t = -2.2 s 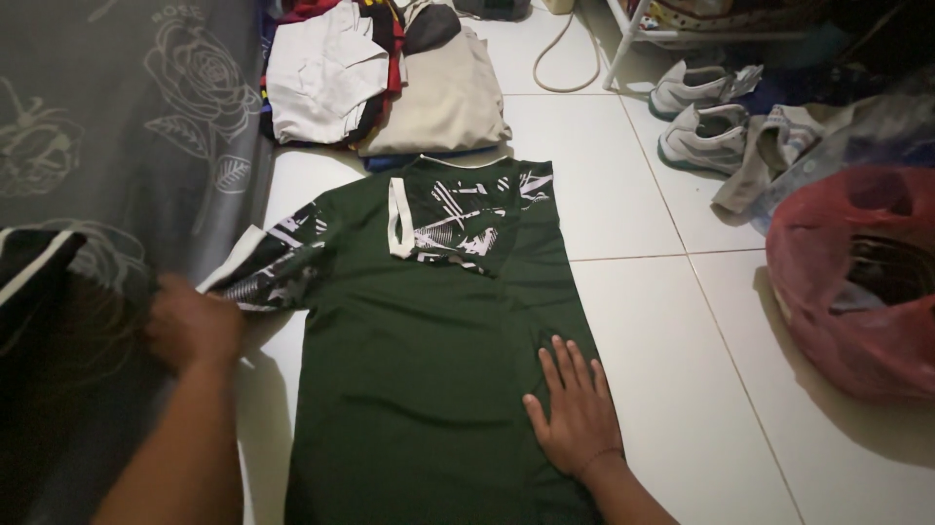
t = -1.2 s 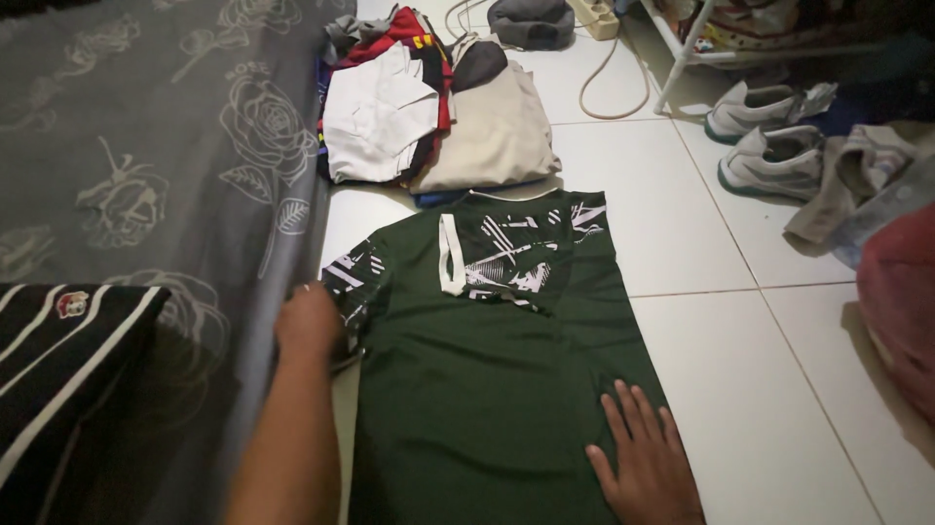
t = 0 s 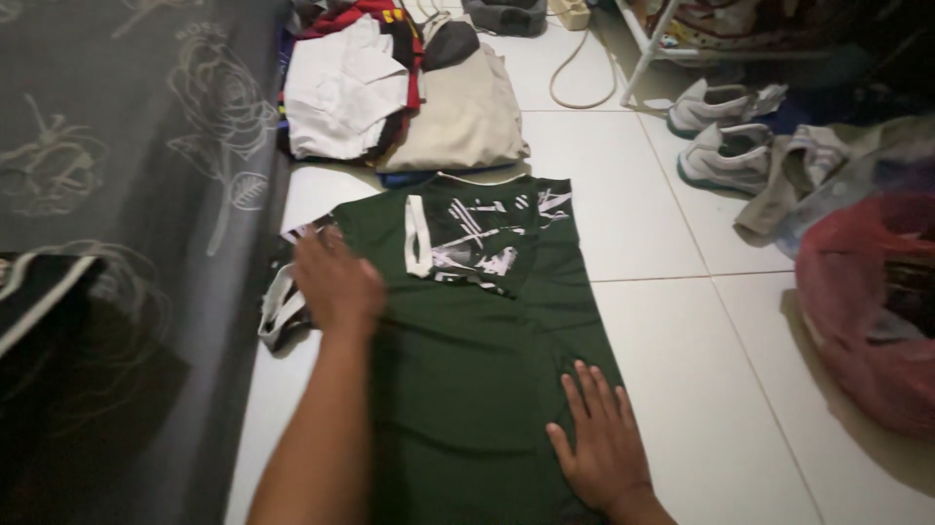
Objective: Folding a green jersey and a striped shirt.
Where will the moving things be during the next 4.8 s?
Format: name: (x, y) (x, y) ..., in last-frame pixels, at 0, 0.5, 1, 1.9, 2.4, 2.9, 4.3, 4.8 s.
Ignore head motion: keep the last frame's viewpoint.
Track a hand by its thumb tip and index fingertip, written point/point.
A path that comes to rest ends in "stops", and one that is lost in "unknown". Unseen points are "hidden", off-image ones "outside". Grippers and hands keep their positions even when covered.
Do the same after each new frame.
green jersey with patterned sleeves: (470, 382) (474, 377) (483, 382) (459, 434) (468, 432) (468, 409) (454, 341) (463, 341)
left hand: (360, 255)/(327, 231) (449, 309)/(414, 273) (499, 383)/(481, 350) (553, 519)/(516, 452) (547, 507)/(524, 449) (527, 451)/(513, 421) (435, 253)/(417, 248) (433, 252)/(424, 244)
right hand: (552, 425)/(570, 370) (555, 418)/(571, 364) (561, 419)/(579, 369) (557, 498)/(576, 441) (553, 500)/(570, 439) (559, 452)/(576, 418) (416, 214)/(421, 210) (418, 219)/(418, 186)

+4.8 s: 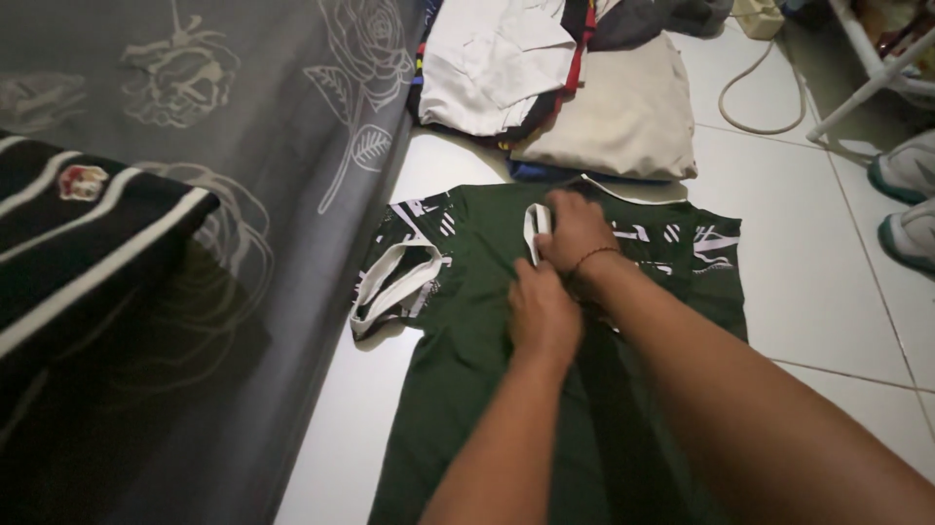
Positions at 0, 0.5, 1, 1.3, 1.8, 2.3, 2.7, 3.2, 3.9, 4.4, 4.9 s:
green jersey with patterned sleeves: (562, 401) (562, 396) (557, 394) (567, 391) (560, 392) (560, 396) (569, 412) (567, 435) (571, 422) (574, 431) (573, 470)
left hand: (560, 288)/(549, 274) (569, 287)/(562, 267) (640, 280)/(627, 259) (701, 305)/(690, 281) (720, 352)/(721, 338) (703, 348)/(689, 316) (589, 331)/(580, 314) (423, 413)/(396, 395) (408, 424)/(406, 411) (435, 452)/(428, 427) (449, 490)/(445, 476)
right hand: (544, 238)/(555, 199) (561, 210)/(557, 188) (652, 178)/(651, 174) (701, 200)/(695, 202) (730, 253)/(725, 247) (716, 284)/(724, 253) (641, 320)/(653, 280) (448, 330)/(444, 309) (378, 282)/(393, 280) (451, 243)/(437, 229) (537, 198)/(539, 159)

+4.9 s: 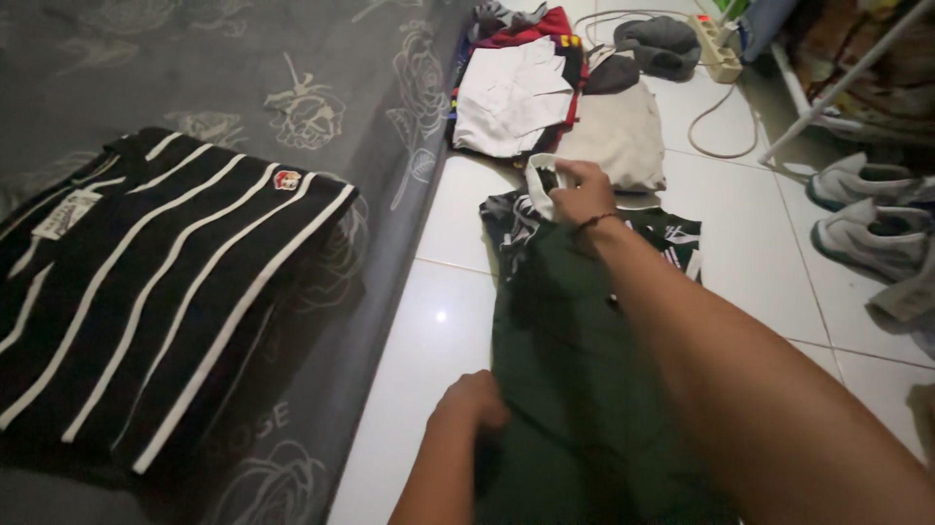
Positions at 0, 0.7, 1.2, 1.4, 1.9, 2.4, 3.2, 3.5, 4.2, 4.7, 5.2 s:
green jersey with patterned sleeves: (592, 391) (622, 394) (639, 373) (630, 351) (628, 349) (629, 354) (630, 366) (627, 367) (631, 363) (633, 365) (636, 373)
left hand: (497, 409)/(491, 404) (636, 446)/(622, 433) (585, 292)/(573, 292) (569, 253)/(553, 254) (559, 248)/(547, 255) (564, 249)/(549, 249) (567, 251)/(551, 255) (562, 252)/(550, 255) (590, 224)/(586, 207) (615, 239)/(588, 207) (635, 297)/(606, 254)
right hand: (558, 192)/(558, 164) (692, 242)/(699, 214) (616, 240)/(617, 235) (582, 227)/(582, 208) (615, 219)/(617, 216) (674, 242)/(702, 232) (702, 235)/(717, 242) (712, 242)/(725, 242) (716, 228)/(733, 230) (736, 242)/(750, 250) (726, 300)/(744, 287)

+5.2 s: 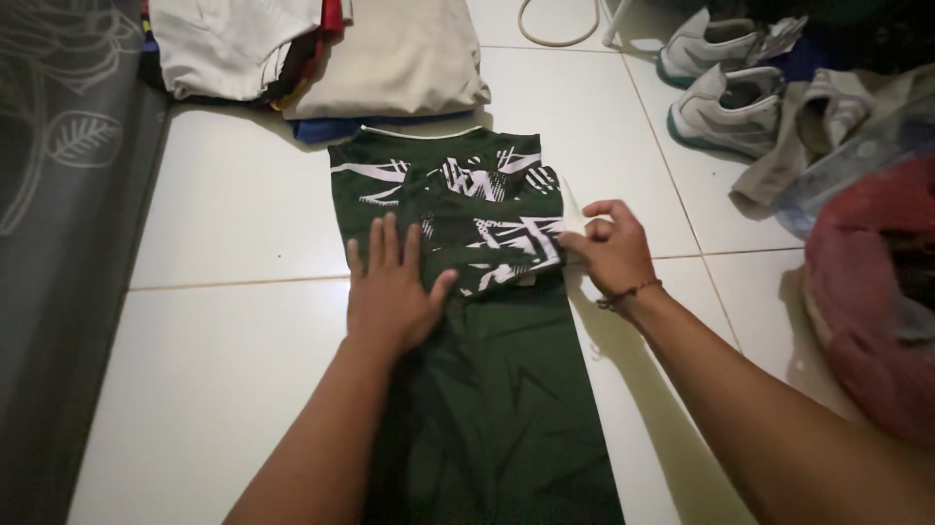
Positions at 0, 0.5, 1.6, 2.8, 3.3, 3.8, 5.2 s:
green jersey with patterned sleeves: (475, 365) (480, 373) (484, 429) (472, 464) (475, 485) (482, 480) (488, 505)
left hand: (450, 271)/(407, 223) (463, 269)/(427, 211) (415, 454)/(397, 425) outside outside outside outside
right hand: (561, 243)/(579, 221) (531, 235)/(546, 203) (481, 455)/(477, 434) outside outside outside outside

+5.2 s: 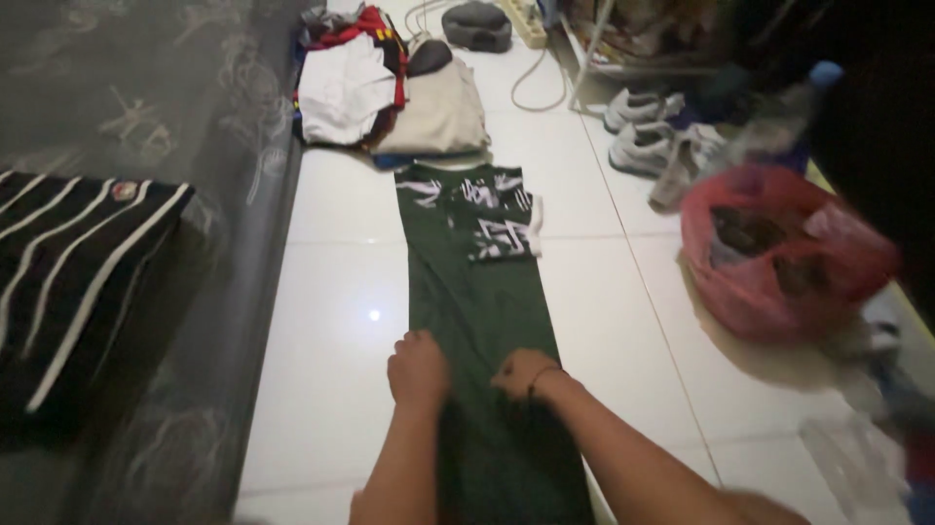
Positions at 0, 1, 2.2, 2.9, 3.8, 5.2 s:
green jersey with patterned sleeves: (482, 335) (484, 289) (485, 279) (476, 281) (472, 264) (482, 273)
left hand: (429, 355)/(424, 352) (444, 262)/(413, 242) (471, 223)/(445, 195) (557, 232)/(545, 214) (496, 196)/(493, 190) (463, 205)/(447, 181)
right hand: (500, 391)/(500, 387) (457, 250)/(469, 222) (492, 223)/(504, 200) (546, 185)/(549, 176) (506, 147)/(505, 146) (478, 220)/(484, 197)

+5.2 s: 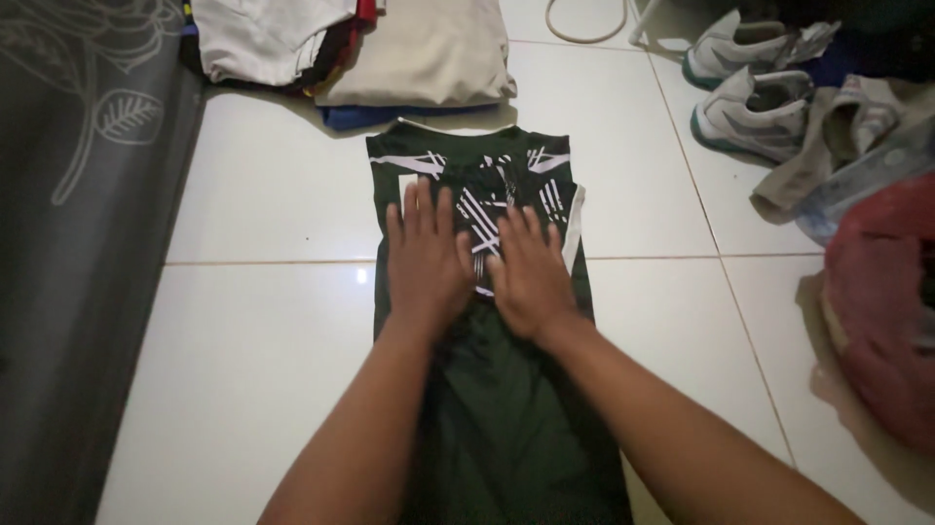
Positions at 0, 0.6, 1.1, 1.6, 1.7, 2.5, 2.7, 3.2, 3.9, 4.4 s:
green jersey with patterned sleeves: (497, 357) (499, 443) (500, 491) (507, 523) (506, 520) (501, 507) (499, 508) (498, 504) (501, 444) (494, 428)
left hand: (470, 243)/(446, 199) outside/(497, 512) outside outside outside outside outside outside (469, 460)/(439, 391) (472, 444)/(436, 378)
right hand: (494, 264)/(506, 222) outside/(548, 498) outside outside outside outside outside outside (487, 446)/(489, 384) (478, 424)/(476, 366)

